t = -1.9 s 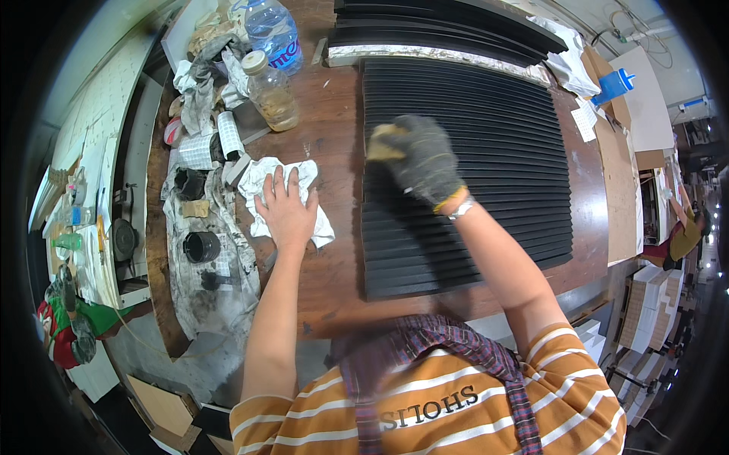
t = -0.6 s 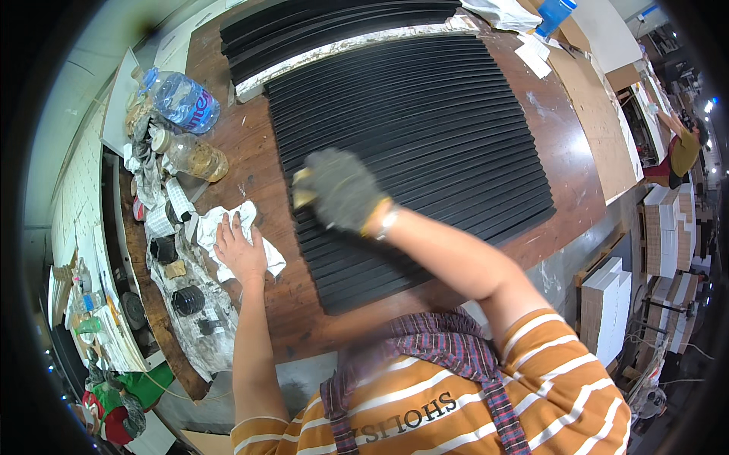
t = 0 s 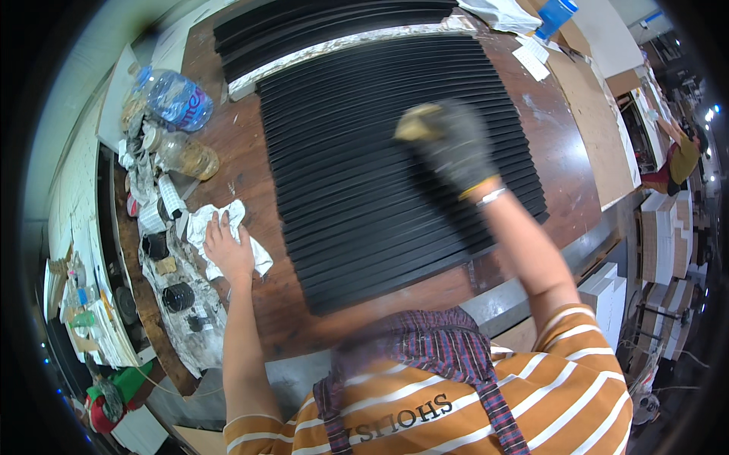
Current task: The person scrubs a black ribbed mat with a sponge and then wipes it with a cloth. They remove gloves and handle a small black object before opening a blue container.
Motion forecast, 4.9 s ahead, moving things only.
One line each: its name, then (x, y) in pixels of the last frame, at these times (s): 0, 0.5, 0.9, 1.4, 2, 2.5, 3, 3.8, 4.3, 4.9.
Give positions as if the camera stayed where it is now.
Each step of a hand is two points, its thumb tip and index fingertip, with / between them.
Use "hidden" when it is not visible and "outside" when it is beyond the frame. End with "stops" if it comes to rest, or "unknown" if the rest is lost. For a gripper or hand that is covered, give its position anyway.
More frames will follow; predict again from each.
yellow sponge: (415, 123) (505, 134) (328, 209) (483, 153) (337, 119) (270, 145) (307, 85) (268, 124) (293, 77) (258, 85)
right hand: (425, 138)/(431, 127) (502, 144)/(511, 129) (341, 225)/(334, 203) (482, 163)/(487, 147) (342, 126)/(337, 114) (280, 151)/(272, 149) (320, 97)/(309, 83) (287, 121)/(265, 126) (299, 84)/(296, 69) (264, 87)/(261, 78)

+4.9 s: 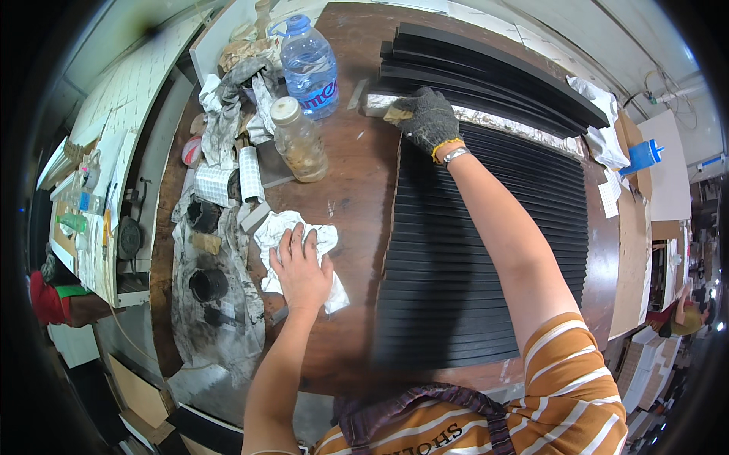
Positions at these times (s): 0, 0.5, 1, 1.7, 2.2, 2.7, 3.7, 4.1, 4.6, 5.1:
yellow sponge: (396, 114) (532, 151) (446, 136) (472, 134) (590, 177) (591, 177) (587, 180) (463, 127) (464, 127) (483, 156)
left hand: (325, 259)/(310, 234) (322, 259)/(308, 234) (316, 259)/(304, 234) (302, 256)/(296, 232) (293, 262)/(287, 235) (290, 262)/(283, 235) (292, 260)/(287, 234) (298, 262)/(292, 235) stops
right hand: (402, 119)/(401, 107) (530, 150)/(535, 147) (453, 146)/(450, 131) (479, 143)/(485, 125) (590, 174)/(593, 170) (592, 174)/(595, 174) (585, 178)/(589, 175) (469, 136)/(463, 127) (470, 132)/(467, 130) (487, 166)/(483, 154)

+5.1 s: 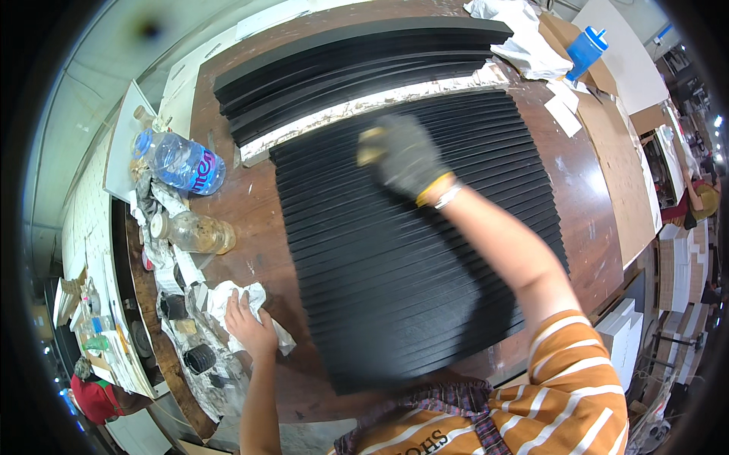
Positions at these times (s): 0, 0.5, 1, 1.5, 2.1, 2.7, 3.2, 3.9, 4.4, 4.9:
yellow sponge: (370, 147) (395, 155) (294, 215) (484, 149) (391, 168) (551, 153) (455, 314) (497, 179) (507, 176) (359, 229)
left hand: (260, 311)/(244, 294) (260, 310)/(243, 292) (260, 309)/(244, 292) (260, 309)/(244, 292) (256, 310)/(241, 292) (256, 305)/(240, 288) (369, 334)/(373, 299) (494, 190)/(499, 166) (501, 185)/(508, 172) (345, 247)/(363, 226)
right hand: (379, 154)/(369, 144) (410, 160)/(397, 146) (308, 221)/(302, 213) (487, 163)/(486, 142) (407, 178)/(391, 166) (553, 156)/(547, 151) (487, 313)/(462, 302) (565, 242)/(571, 228) (556, 230)/(562, 216) (556, 227)/(562, 210)

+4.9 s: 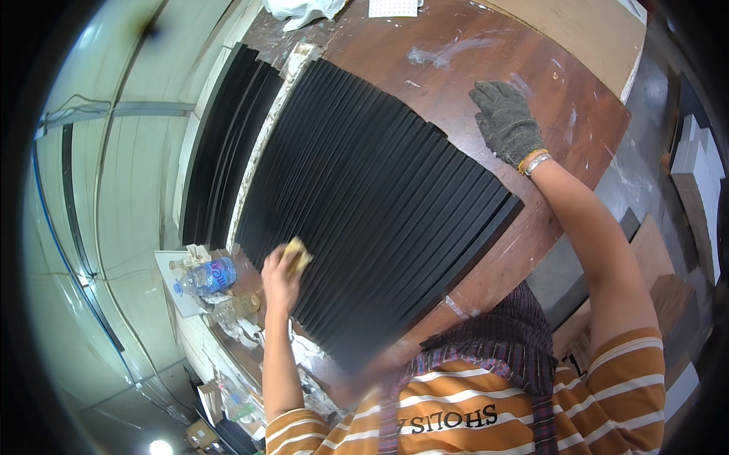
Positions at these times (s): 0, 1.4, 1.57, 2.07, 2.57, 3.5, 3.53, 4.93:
yellow sponge: (297, 255) (354, 71) (330, 125) (327, 81) (260, 249) (284, 253) (278, 266) (296, 133)
left hand: (297, 271)/(296, 253) (352, 77)/(352, 70) (328, 123)/(330, 111) (324, 92)/(333, 82) (260, 257)/(262, 247) (283, 266)/(286, 253) (278, 277)/(281, 264) (288, 152)/(295, 135)
right hand: (479, 116)/(472, 93) (452, 132)/(433, 118) (453, 132)/(433, 117) stops

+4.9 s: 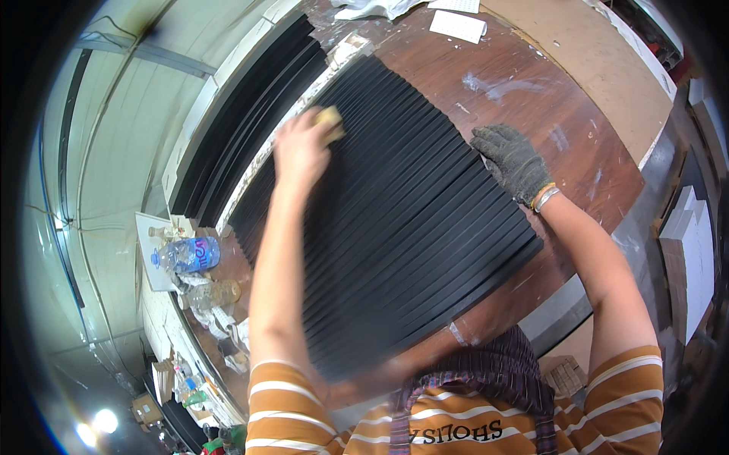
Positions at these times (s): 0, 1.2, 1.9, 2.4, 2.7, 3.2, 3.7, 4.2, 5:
yellow sponge: (329, 124) (370, 107) (454, 131) (287, 292) (274, 275) (292, 254) (313, 226) (344, 205) (317, 258)
left hand: (315, 142)/(327, 126) (361, 119)/(375, 109) (436, 154)/(450, 137) (285, 308)/(289, 291) (272, 290)/(273, 276) (294, 268)/(300, 252) (311, 228)/(321, 221) (338, 210)/(346, 205) (310, 271)/(320, 259)
right hand: (490, 160)/(474, 141) (488, 162)/(473, 142) (482, 157)/(470, 137) (470, 154)/(466, 123) (460, 163)/(466, 125) (462, 160)/(466, 126) (459, 164)/(463, 126) (457, 164)/(461, 127) (523, 219)/(525, 166)

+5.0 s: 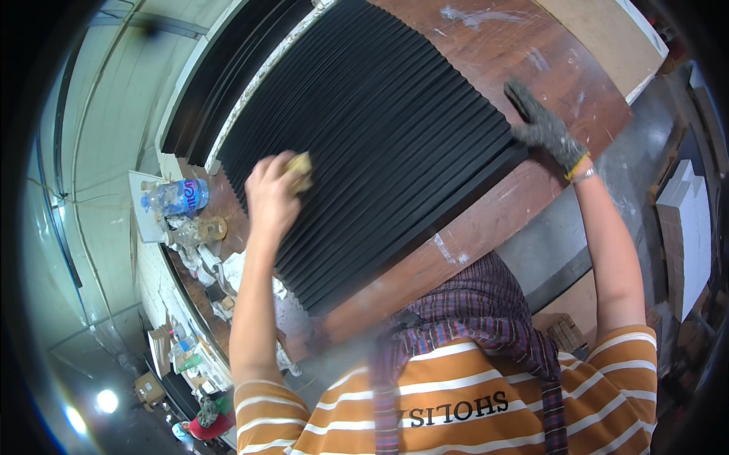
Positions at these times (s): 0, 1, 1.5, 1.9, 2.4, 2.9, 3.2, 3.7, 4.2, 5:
yellow sponge: (298, 172) (308, 196) (449, 108) (283, 264) (463, 106) (350, 215) (278, 283) (378, 198) (467, 157) (456, 108)
left hand: (291, 186)/(301, 173) (295, 214)/(308, 195) (430, 122)/(448, 107) (277, 277)/(286, 261) (443, 121)/(458, 104) (339, 234)/(350, 217) (276, 297)/(280, 280) (367, 218)/(378, 197) (454, 165)/(471, 153) (454, 122)/(467, 114)
right hand: (506, 131)/(505, 84) (500, 168)/(502, 110) (494, 167)/(498, 109) (498, 164)/(499, 108) (496, 164)/(500, 109) (497, 164)/(500, 107) (500, 159)/(502, 104) (499, 158)/(501, 103) (494, 167)/(498, 115) (493, 167)/(497, 113)

